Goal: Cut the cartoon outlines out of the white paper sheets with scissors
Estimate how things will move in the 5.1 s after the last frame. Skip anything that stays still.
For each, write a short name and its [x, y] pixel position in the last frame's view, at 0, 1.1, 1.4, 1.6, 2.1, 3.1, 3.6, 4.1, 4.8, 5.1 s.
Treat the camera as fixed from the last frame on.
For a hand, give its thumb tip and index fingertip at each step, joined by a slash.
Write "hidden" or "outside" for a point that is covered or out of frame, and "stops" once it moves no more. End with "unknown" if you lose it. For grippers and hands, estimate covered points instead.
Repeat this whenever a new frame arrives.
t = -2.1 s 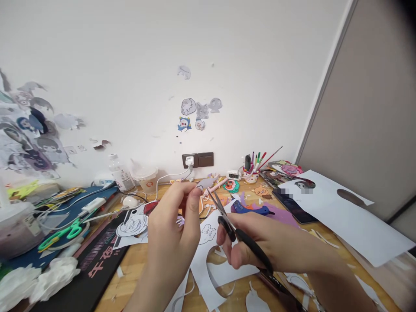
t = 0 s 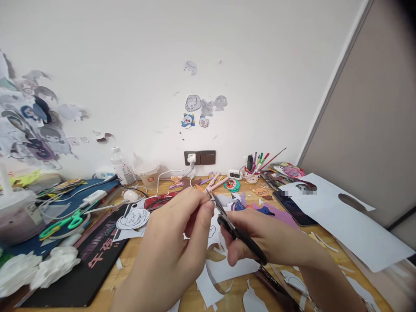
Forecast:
left hand: [209, 205]/[210, 223] [206, 200]/[211, 209] [206, 199]/[213, 209] [205, 199]/[212, 209] [203, 199]/[210, 207] [210, 206]/[217, 216] [205, 207]/[214, 216] [203, 205]/[212, 217] [199, 204]/[208, 215] [198, 205]/[206, 219]
right hand: [216, 256]/[233, 250] [214, 254]/[231, 244] [214, 255]/[234, 245] [214, 255]/[237, 246] [217, 261]/[237, 248] [213, 269]/[230, 245] [216, 273]/[232, 247] [217, 273]/[233, 249] [217, 275]/[223, 263] [219, 279]/[228, 265]

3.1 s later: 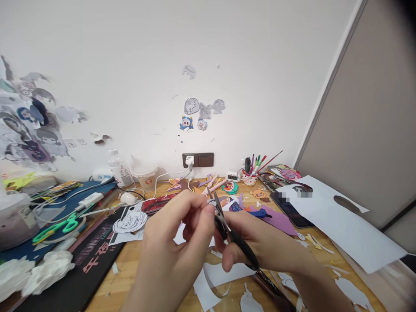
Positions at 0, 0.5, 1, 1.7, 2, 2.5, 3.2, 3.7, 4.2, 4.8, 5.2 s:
left hand: [205, 208]/[212, 219] [201, 210]/[209, 218] [198, 208]/[207, 219] [195, 206]/[204, 217] [194, 207]/[202, 221] [191, 210]/[199, 223] [194, 210]/[203, 220] [195, 210]/[202, 221] [195, 209]/[200, 218] [199, 210]/[207, 218] [201, 210]/[209, 218]
right hand: [208, 271]/[226, 247] [211, 275]/[228, 249] [212, 275]/[228, 251] [211, 277]/[218, 265] [214, 281]/[223, 266] [214, 280]/[230, 263] [213, 284]/[228, 260] [214, 286]/[230, 261] [215, 283]/[230, 264] [209, 285]/[223, 251] [209, 281]/[223, 250]

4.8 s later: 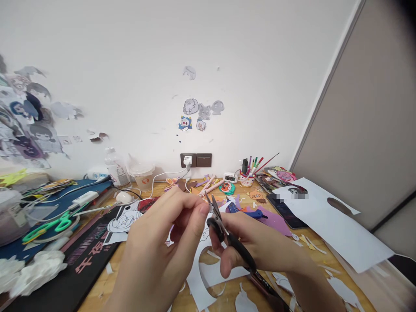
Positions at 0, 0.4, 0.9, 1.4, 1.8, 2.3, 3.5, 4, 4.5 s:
black-handled scissors: [223, 230] [223, 230] [223, 228] [224, 227] [224, 228] [225, 228] [222, 209] [232, 193] [239, 189]
small white paper cutout: [209, 207] [209, 207] [208, 205] [207, 204] [207, 205] [207, 205] [204, 196] [209, 194] [216, 198]
left hand: [197, 209]/[205, 217] [199, 209]/[207, 217] [197, 208]/[204, 214] [199, 211]/[206, 213] [198, 211]/[208, 212] [199, 210]/[205, 216] [200, 199]/[203, 204] [209, 193]/[207, 204] [217, 198]/[216, 206]
right hand: [206, 282]/[220, 250] [206, 279]/[220, 248] [206, 272]/[222, 250] [206, 269]/[227, 249] [206, 268]/[227, 249] [209, 271]/[226, 251] [210, 227]/[225, 232] [210, 202]/[219, 200] [218, 196]/[229, 193]

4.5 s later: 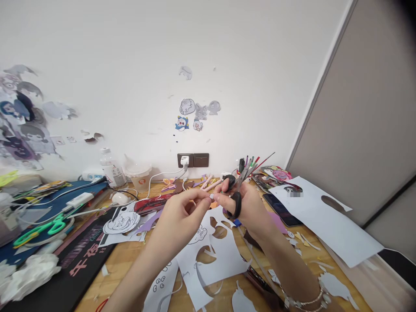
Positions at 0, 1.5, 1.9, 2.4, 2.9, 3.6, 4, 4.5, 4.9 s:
black-handled scissors: [235, 188] [241, 189] [239, 197] [231, 199] [215, 220] [213, 220] [212, 220] [213, 217] [214, 217]
small white paper cutout: [212, 197] [217, 197] [220, 206] [208, 192] [205, 193] stops
left hand: [213, 197]/[213, 205] [217, 198]/[217, 207] [219, 207]/[220, 215] [207, 192]/[207, 202] [202, 195]/[203, 207] [200, 196]/[202, 208] [200, 196]/[203, 208] [200, 195]/[204, 201] [200, 196]/[204, 204]
right hand: [214, 195]/[225, 192] [219, 195]/[229, 192] [220, 211]/[226, 201] [220, 217]/[222, 215] [203, 241]/[201, 230] [199, 244]/[190, 231] [196, 241]/[187, 227] [194, 241]/[206, 237] [198, 240]/[214, 235]

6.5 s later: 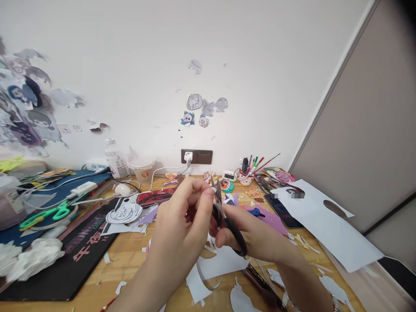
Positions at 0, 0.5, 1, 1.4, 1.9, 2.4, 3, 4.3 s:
black-handled scissors: [222, 215] [222, 214] [223, 214] [223, 215] [223, 215] [225, 217] [223, 221] [227, 228]
small white paper cutout: [214, 190] [213, 190] [213, 190] [211, 190] [210, 192] [209, 193] [211, 195] [203, 206]
left hand: [210, 192]/[214, 199] [210, 192]/[213, 198] [209, 192]/[211, 197] [207, 192]/[208, 196] [203, 196]/[204, 202] [205, 198]/[205, 203] [206, 200]/[207, 208] [202, 211]/[197, 222]
right hand: [205, 242]/[216, 231] [204, 242]/[216, 233] [205, 242]/[222, 234] [206, 242]/[223, 234] [207, 245]/[222, 237] [208, 246]/[226, 239] [202, 249]/[217, 239] [213, 260]/[234, 244]

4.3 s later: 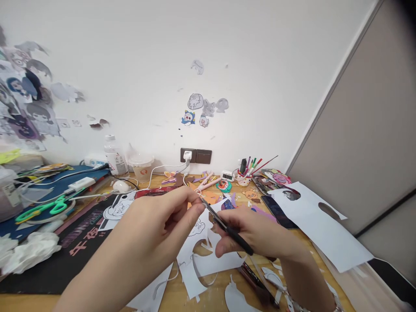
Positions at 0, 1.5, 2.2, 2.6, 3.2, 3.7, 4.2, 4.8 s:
black-handled scissors: [224, 225] [266, 248] [264, 252] stops
small white paper cutout: [202, 203] hidden hidden hidden hidden hidden [111, 210] [100, 222]
left hand: [202, 207]/[196, 217] [206, 303]/outside outside outside outside [180, 268]/[180, 278] [115, 212]/[109, 216] [103, 219]/[91, 225]
right hand: [211, 254]/[231, 241] [254, 246]/[255, 236] [250, 255]/[253, 244] [251, 254]/[256, 246] [250, 253]/[255, 246] [253, 253]/[256, 245] [252, 256]/[255, 251] [252, 255]/[255, 249]

